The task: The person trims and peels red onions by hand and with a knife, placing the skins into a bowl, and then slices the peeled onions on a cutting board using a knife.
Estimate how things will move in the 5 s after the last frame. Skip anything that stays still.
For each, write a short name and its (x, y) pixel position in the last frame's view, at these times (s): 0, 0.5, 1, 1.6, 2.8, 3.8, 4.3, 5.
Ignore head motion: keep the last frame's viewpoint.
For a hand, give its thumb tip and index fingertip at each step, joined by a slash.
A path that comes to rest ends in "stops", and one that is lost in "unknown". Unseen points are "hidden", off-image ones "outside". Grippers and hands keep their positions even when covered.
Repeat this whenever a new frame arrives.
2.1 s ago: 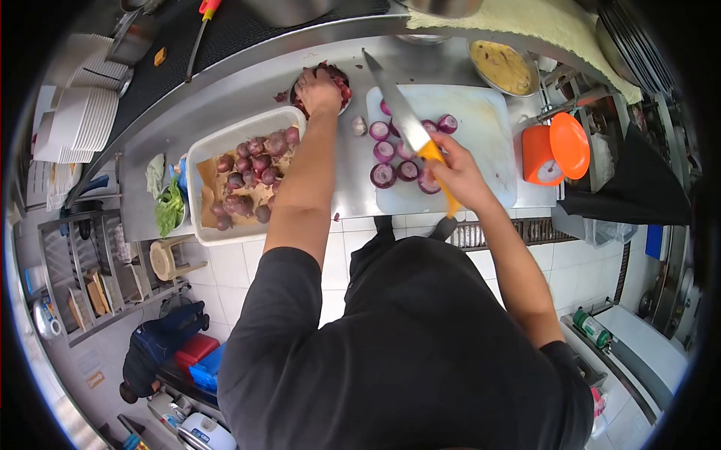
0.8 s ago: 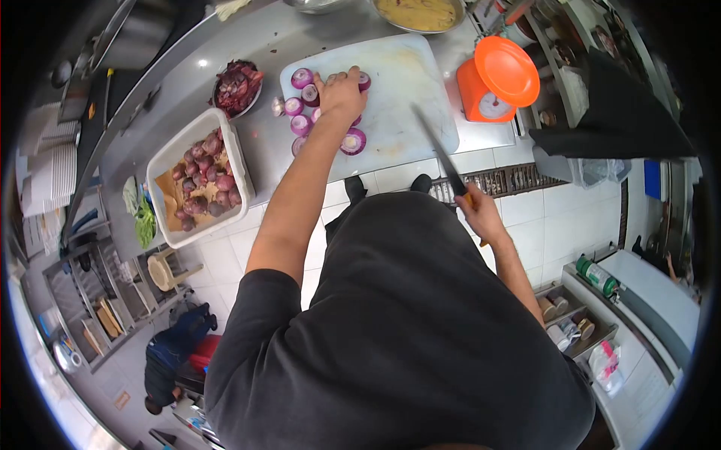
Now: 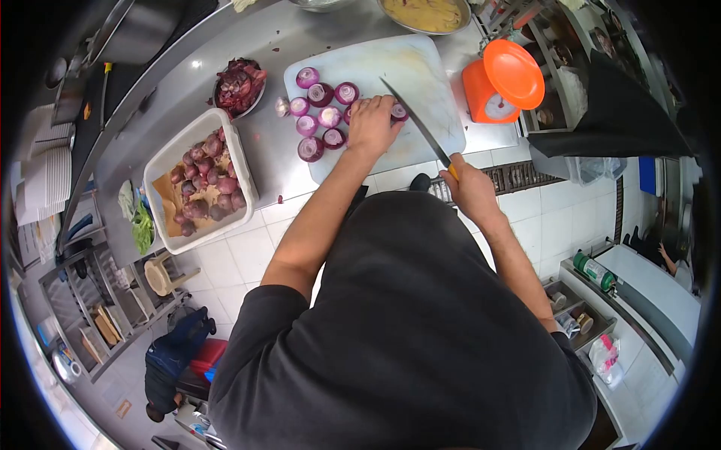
knife with yellow handle: (426, 133) (422, 133) (410, 120) (409, 119) (381, 92) (391, 97) (385, 94) (387, 100)
right hand: (443, 173)/(455, 165) (442, 171)/(453, 164) (427, 150)/(441, 144) (427, 151)/(442, 144) (406, 131)/(418, 120) (419, 134)/(429, 122) (414, 130)/(422, 124) (411, 139)/(419, 131)

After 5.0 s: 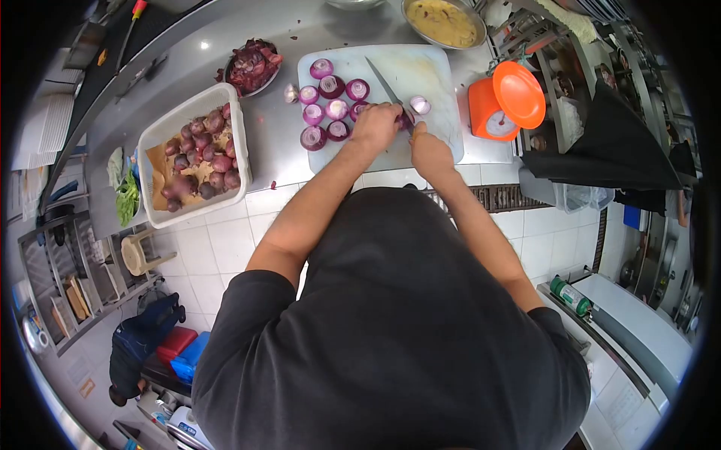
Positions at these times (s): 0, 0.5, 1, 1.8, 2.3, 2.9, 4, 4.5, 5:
knife with yellow handle: (397, 101) (397, 101) (394, 101) (403, 123) (418, 130) (417, 107) (409, 102) stops
red onion half: (419, 105) (419, 105) (419, 105) (419, 105) (426, 92) (407, 120) stops
left hand: (396, 125)/(397, 114) (396, 124)/(397, 115) (396, 124)/(395, 115) (405, 99)/(404, 87) (437, 103)/(425, 81) (404, 130)/(403, 110) (402, 125)/(407, 109) (402, 125)/(404, 108) (405, 126)/(404, 104)
right hand: (414, 142)/(422, 136) (413, 136)/(421, 128) (408, 139)/(417, 133) (409, 150)/(421, 142) (423, 153)/(433, 147) (430, 141)/(439, 134) (422, 139)/(431, 135) (423, 133)/(432, 126) (424, 137)/(435, 128)

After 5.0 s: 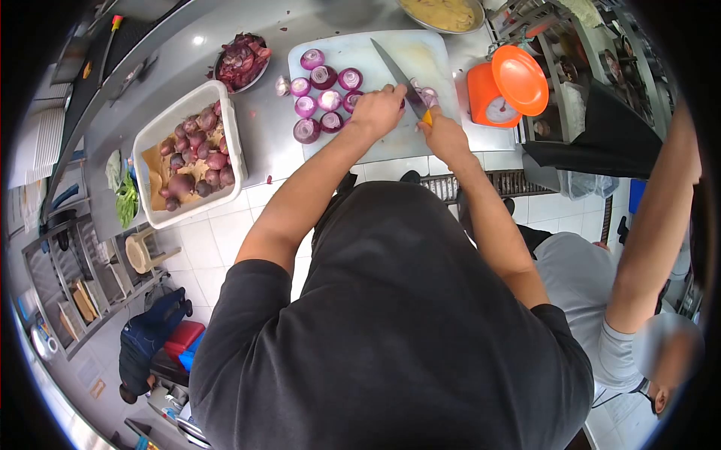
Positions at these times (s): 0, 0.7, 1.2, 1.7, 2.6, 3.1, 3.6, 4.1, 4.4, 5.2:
peeled red onion: (350, 79) (350, 79) (350, 79) (350, 79) (347, 76) (393, 96) (392, 98) stops
left hand: (400, 114)/(399, 92) (403, 114)/(403, 102) (405, 113)/(402, 102) (402, 114)/(401, 103) (372, 87)/(372, 73) (397, 103)/(386, 85) (392, 111)/(384, 89) (396, 111)/(389, 86) (388, 112)/(382, 90) (384, 109)/(384, 92)
right hand: (421, 125)/(433, 116) (423, 125)/(432, 120) (416, 129)/(424, 124) (419, 131)/(429, 123) (413, 136)/(425, 129) (428, 134)/(440, 127) (416, 137)/(427, 130) (409, 123)/(420, 113) (414, 126)/(425, 116) (410, 123)/(420, 111)

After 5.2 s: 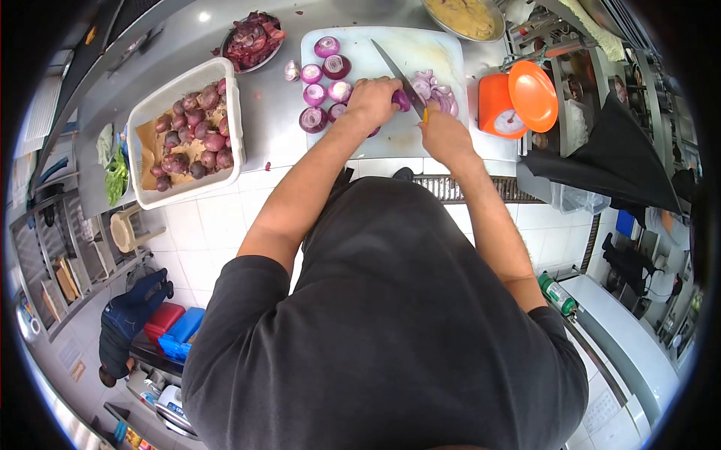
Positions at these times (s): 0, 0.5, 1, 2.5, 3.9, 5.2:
knife with yellow handle: (409, 89) (399, 81) (402, 83) (401, 86) (403, 116) (403, 88)
red onion half: (421, 88) (421, 88) (421, 88) (421, 88) (426, 88) (402, 102)
left hand: (396, 107)/(397, 90) (395, 107)/(396, 90) (399, 106)/(403, 93) (399, 102)/(395, 89) (431, 101)/(425, 78) (399, 111)/(398, 94)
right hand: (422, 124)/(432, 114) (410, 123)/(422, 116) (414, 122)/(427, 112) (413, 125)/(424, 119) (410, 144)/(421, 134) (417, 128)/(425, 124)

